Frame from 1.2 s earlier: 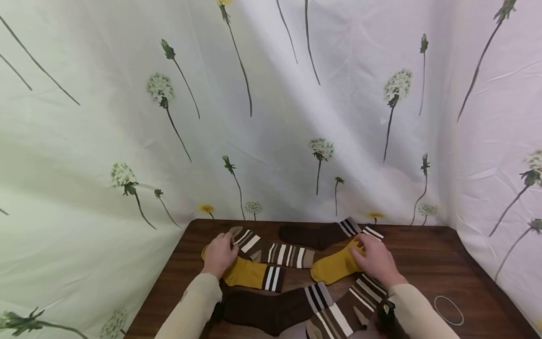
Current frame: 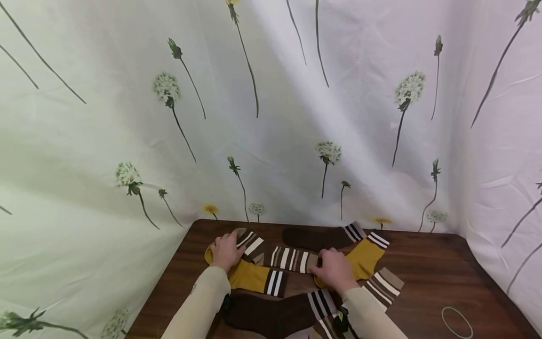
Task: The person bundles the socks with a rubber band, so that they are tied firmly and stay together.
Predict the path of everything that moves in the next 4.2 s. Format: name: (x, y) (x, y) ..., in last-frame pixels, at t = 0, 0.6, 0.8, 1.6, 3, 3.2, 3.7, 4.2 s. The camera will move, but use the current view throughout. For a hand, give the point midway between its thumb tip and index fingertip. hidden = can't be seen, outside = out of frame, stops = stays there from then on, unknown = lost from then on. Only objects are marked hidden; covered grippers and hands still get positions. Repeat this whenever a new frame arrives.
brown and white striped sock: (275, 256) (275, 257) (275, 256) (279, 255) (306, 270) (310, 273) (322, 282) (334, 288)
left hand: (230, 239) (229, 236) (227, 234) (226, 237) (245, 266) (249, 273) (261, 287) (272, 302)
right hand: (303, 265) (301, 268) (300, 267) (310, 253) (342, 247) (347, 247) (356, 247) (368, 248)

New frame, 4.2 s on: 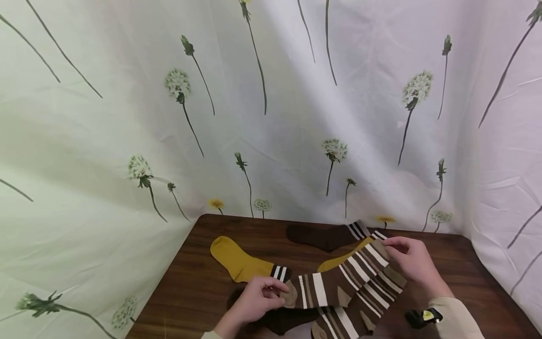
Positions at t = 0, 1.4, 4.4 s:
brown and white striped sock: (338, 283) (356, 297) (359, 309)
left hand: (277, 296) (300, 316) unknown
right hand: (372, 246) (381, 255) (381, 276)

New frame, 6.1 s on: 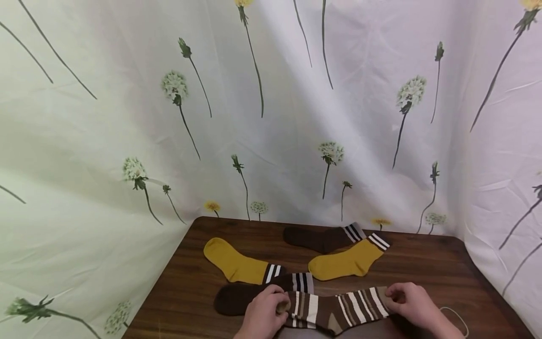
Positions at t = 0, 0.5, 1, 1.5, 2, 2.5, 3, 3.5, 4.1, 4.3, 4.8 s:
brown and white striped sock: (334, 310) (331, 305) (329, 304) (326, 299) (327, 296) stops
brown and white striped sock: (305, 325) (299, 318) (296, 313) (291, 305) (288, 305) (288, 301) (287, 301) hidden hidden hidden hidden
dark brown sock with grey striped cuff: (254, 293) (253, 288) (253, 285) (252, 278) (252, 276) (257, 273) (257, 273) (257, 273) (257, 273) (256, 278) (256, 279)
left hand: (279, 310) (274, 302) (269, 295) (266, 289) (262, 293) (262, 288) (259, 284) (231, 281) (205, 284) (205, 284) (203, 288)
right hand: (374, 299) (372, 304) (369, 306) (365, 304) (364, 301) (362, 296) (357, 283) (332, 267) (308, 262) (300, 261) (287, 263)

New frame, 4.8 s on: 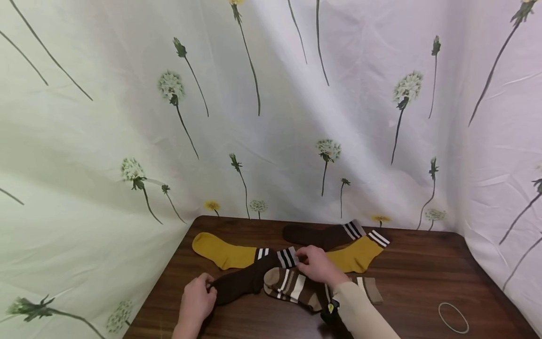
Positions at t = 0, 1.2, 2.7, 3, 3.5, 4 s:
dark brown sock with grey striped cuff: (254, 277) (253, 274) (281, 263) (289, 267) (303, 273) (313, 279)
left hand: (203, 286) (211, 272) (234, 258) (241, 262) (253, 265) (262, 270)
right hand: (286, 261) (284, 256) (319, 247) (328, 252) (343, 256) (357, 263)

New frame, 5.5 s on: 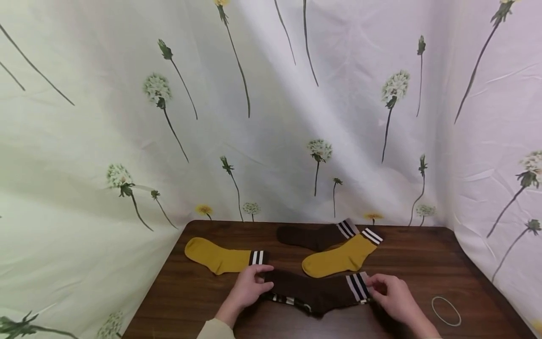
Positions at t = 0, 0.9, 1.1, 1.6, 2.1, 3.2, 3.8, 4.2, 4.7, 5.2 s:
left hand: (263, 276) (260, 276) (260, 278) (259, 279) (259, 279) (261, 266) (267, 259) (270, 250) (271, 243) (271, 240)
right hand: (355, 288) (353, 289) (353, 290) (353, 290) (353, 289) (353, 274) (349, 260) (344, 248) (341, 241) (338, 236)

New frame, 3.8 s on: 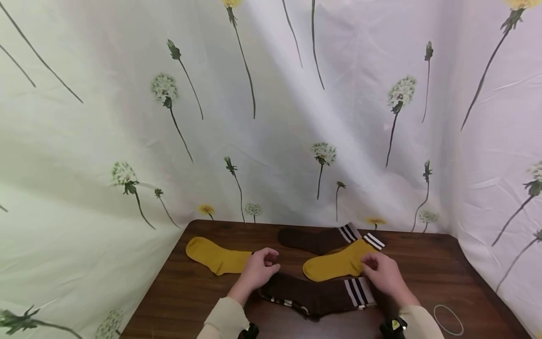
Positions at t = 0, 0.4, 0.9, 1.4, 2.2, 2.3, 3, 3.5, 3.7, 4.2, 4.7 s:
dark brown sock with grey striped cuff: (318, 240) (318, 240) (318, 240) (318, 240) (318, 241) (317, 241) (315, 240) (315, 241) (316, 241) (318, 246) (320, 255)
left hand: (269, 261) (271, 252) (272, 245) (273, 241) (276, 238) (276, 238) (269, 234) (266, 238) (266, 239) (266, 242) (265, 246)
right hand: (351, 264) (346, 251) (343, 244) (340, 240) (339, 242) (338, 241) (342, 232) (344, 234) (345, 235) (351, 238) (353, 244)

